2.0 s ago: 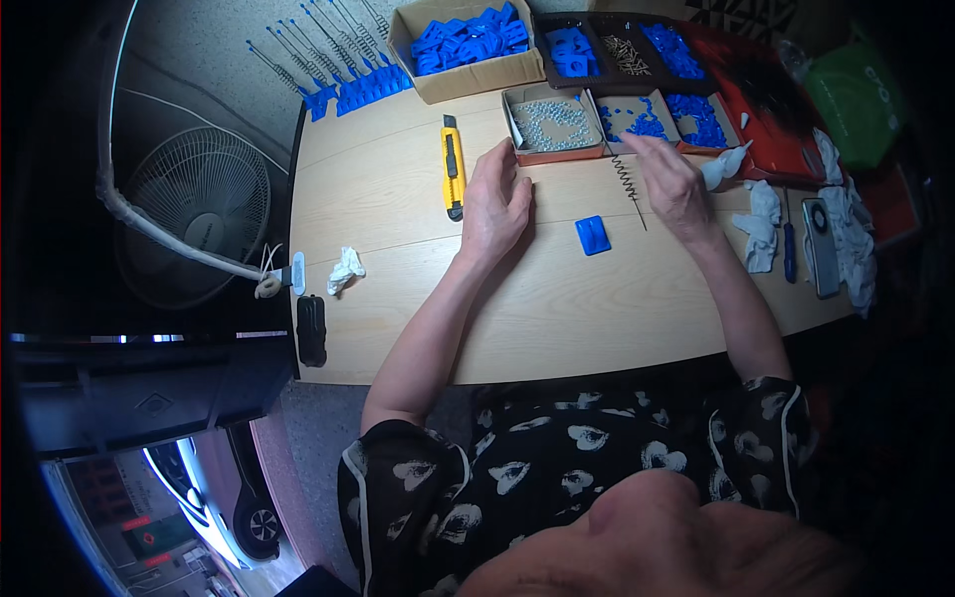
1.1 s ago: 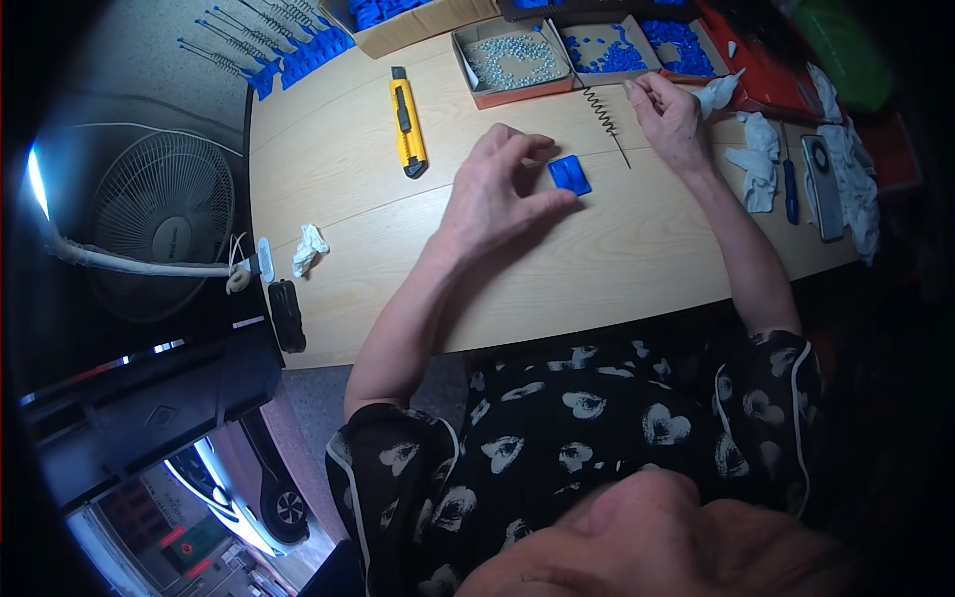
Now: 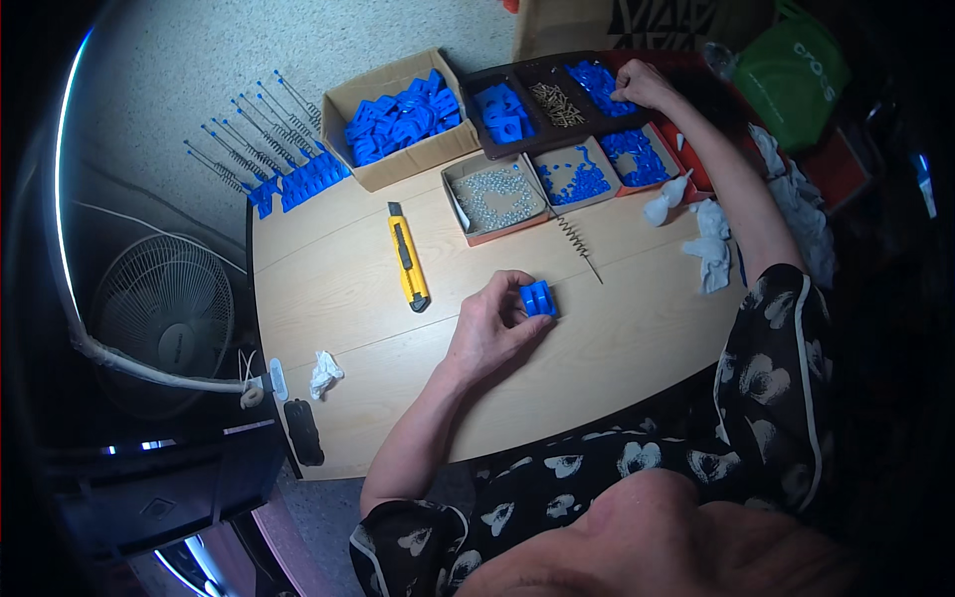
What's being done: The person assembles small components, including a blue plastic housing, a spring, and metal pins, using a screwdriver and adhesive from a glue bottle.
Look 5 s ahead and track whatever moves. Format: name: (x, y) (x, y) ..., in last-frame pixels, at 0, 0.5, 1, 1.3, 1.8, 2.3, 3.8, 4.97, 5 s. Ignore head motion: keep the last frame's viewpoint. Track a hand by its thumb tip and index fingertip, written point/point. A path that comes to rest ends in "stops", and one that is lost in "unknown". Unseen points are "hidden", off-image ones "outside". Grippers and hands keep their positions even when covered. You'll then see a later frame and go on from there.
blue plastic housing: (537, 298) (533, 293) (549, 281) (553, 283) (551, 284) (548, 284) (513, 272) (536, 283) (534, 283)
small blue plastic lever: hidden (608, 88) (576, 272) (578, 291) (565, 300) (558, 302) (516, 295) (541, 310) (541, 310)
left hand: (547, 321)/(531, 288) (543, 309)/(536, 280) (548, 297)/(544, 263) (558, 304)/(549, 266) (552, 296)/(550, 268) (550, 295)/(548, 271) (501, 276)/(512, 251) (536, 299)/(533, 262) (536, 298)/(532, 261)
right hand: (616, 96)/(623, 88) (612, 82)/(603, 80) (588, 282)/(584, 264) (581, 303)/(583, 290) (574, 315)/(570, 306) (570, 320)/(565, 310) (560, 87)/(552, 86) (560, 286)/(551, 278) (561, 286)/(551, 278)

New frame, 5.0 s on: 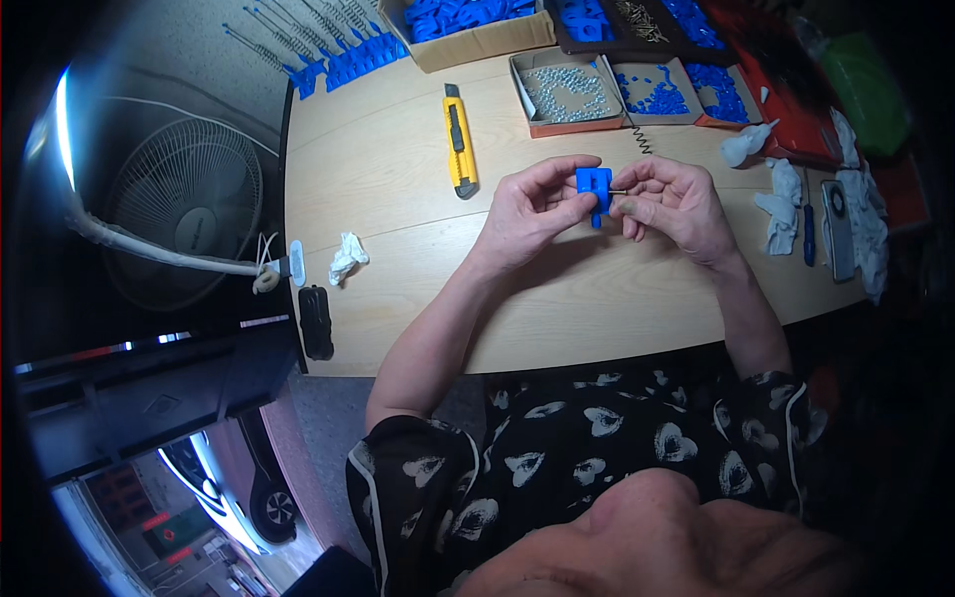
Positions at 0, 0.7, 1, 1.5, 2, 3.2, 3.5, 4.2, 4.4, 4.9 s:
left hand: (594, 201)/(595, 164) (608, 229)/(595, 161) (610, 233)/(592, 165) (605, 235)/(596, 170) (607, 224)/(591, 176) (594, 206)/(584, 182) (589, 200)/(583, 186) (584, 199)/(582, 186) (584, 199)/(583, 181) (592, 201)/(592, 178)

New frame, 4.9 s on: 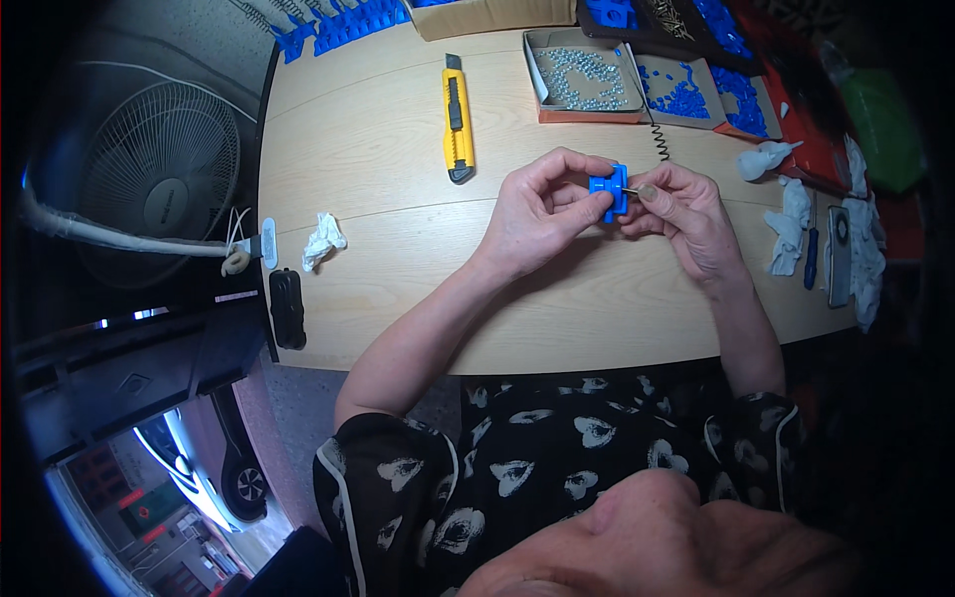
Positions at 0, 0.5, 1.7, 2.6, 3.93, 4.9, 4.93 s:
blue plastic housing: (615, 190) (614, 170) (613, 173) (615, 165) (612, 173) stops
small blue plastic lever: (609, 213) (609, 199) (606, 193) (611, 186) (605, 186) stops
left hand: (606, 199)/(607, 173) (608, 184)/(597, 159) (618, 208)/(616, 194) (609, 201)/(608, 194) (599, 204)/(604, 198) stops

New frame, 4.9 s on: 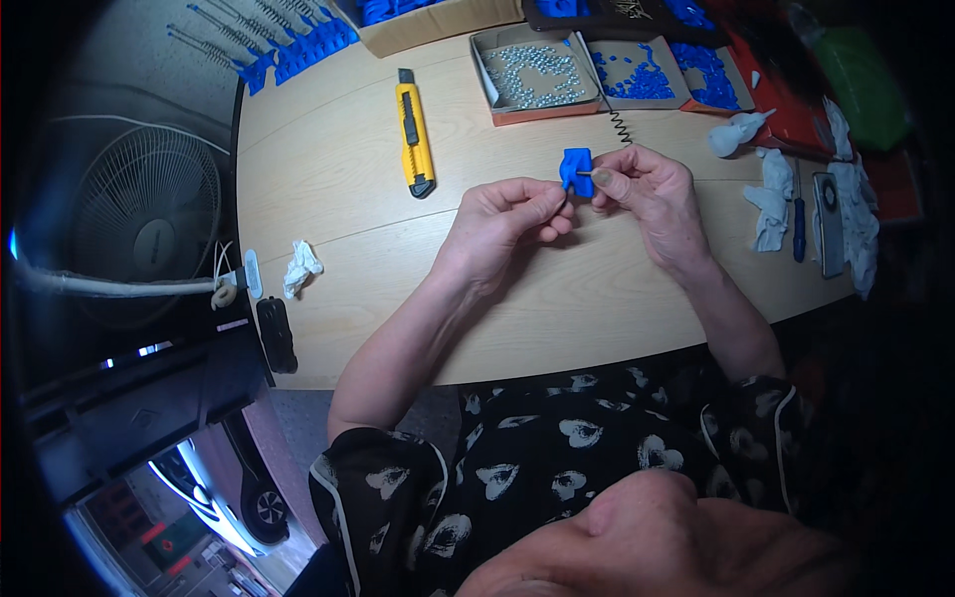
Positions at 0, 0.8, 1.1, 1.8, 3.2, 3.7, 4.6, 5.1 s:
blue plastic housing: (577, 170) (574, 165) (575, 161) (581, 161) (594, 173) (605, 140) (619, 113) (616, 120)
small blue plastic lever: (567, 181) (573, 184) (574, 182) (577, 184) (600, 210) (609, 169) (617, 141) (604, 147)
brass screw: (585, 173) (597, 175) (597, 172) (604, 172) hidden hidden hidden hidden
left hand: (558, 193)/(568, 197) (576, 203)/(577, 200) (572, 201)/(572, 199) (576, 200)/(573, 197) (581, 198)/(577, 179) (533, 71)/(543, 63) (594, 87)/(588, 87) (594, 125)/(592, 116)
right hand: (603, 175)/(595, 173) (612, 172)/(602, 173) (612, 170)/(602, 168) (618, 171)/(611, 170) (624, 173)/(618, 169) (635, 142)/(629, 142) (654, 127)/(646, 122) (643, 133)/(637, 130)

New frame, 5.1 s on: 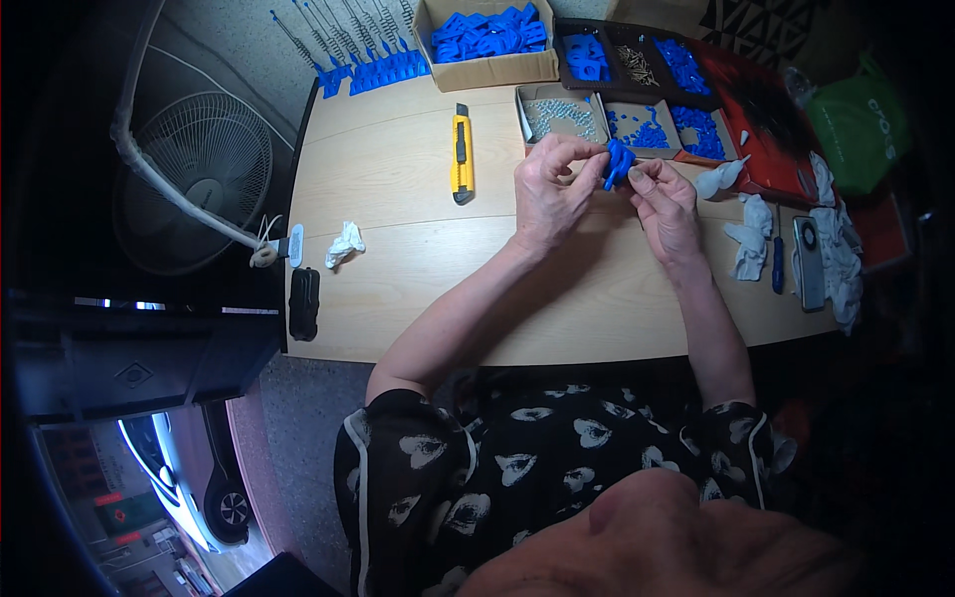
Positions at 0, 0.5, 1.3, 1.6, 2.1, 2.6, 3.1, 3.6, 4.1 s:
blue plastic housing: (619, 161) (621, 160) (618, 166) (592, 192) (515, 179) (516, 189) (542, 191) (552, 195) (555, 198)
small blue plastic lever: (609, 182) (611, 182) (610, 192) (579, 214) (499, 195) (500, 204) (524, 207) (534, 212) (538, 214)
brass screw: hidden hidden hidden hidden (519, 181) (520, 190) (547, 191) (560, 195) (562, 198)
blue-handled screwdriver: (777, 254) (777, 254) (777, 254) (777, 254) (777, 254) (770, 247) (715, 242) (640, 247) (639, 245)
left hand: (601, 161)/(600, 154) (604, 173)/(608, 155) (602, 183)/(603, 162) (575, 202)/(577, 187) (496, 184)/(506, 172) (495, 189)/(506, 180) (517, 195)/(527, 184) (529, 193)/(542, 188) (533, 197)/(543, 191)
right hand: (639, 172)/(635, 170) (642, 171)/(638, 169) (638, 176)/(637, 173) (608, 194)/(609, 188) (608, 235)/(610, 229) (773, 256)/(782, 248) (717, 248)/(719, 238) (637, 256)/(644, 241) (637, 257)/(644, 237)

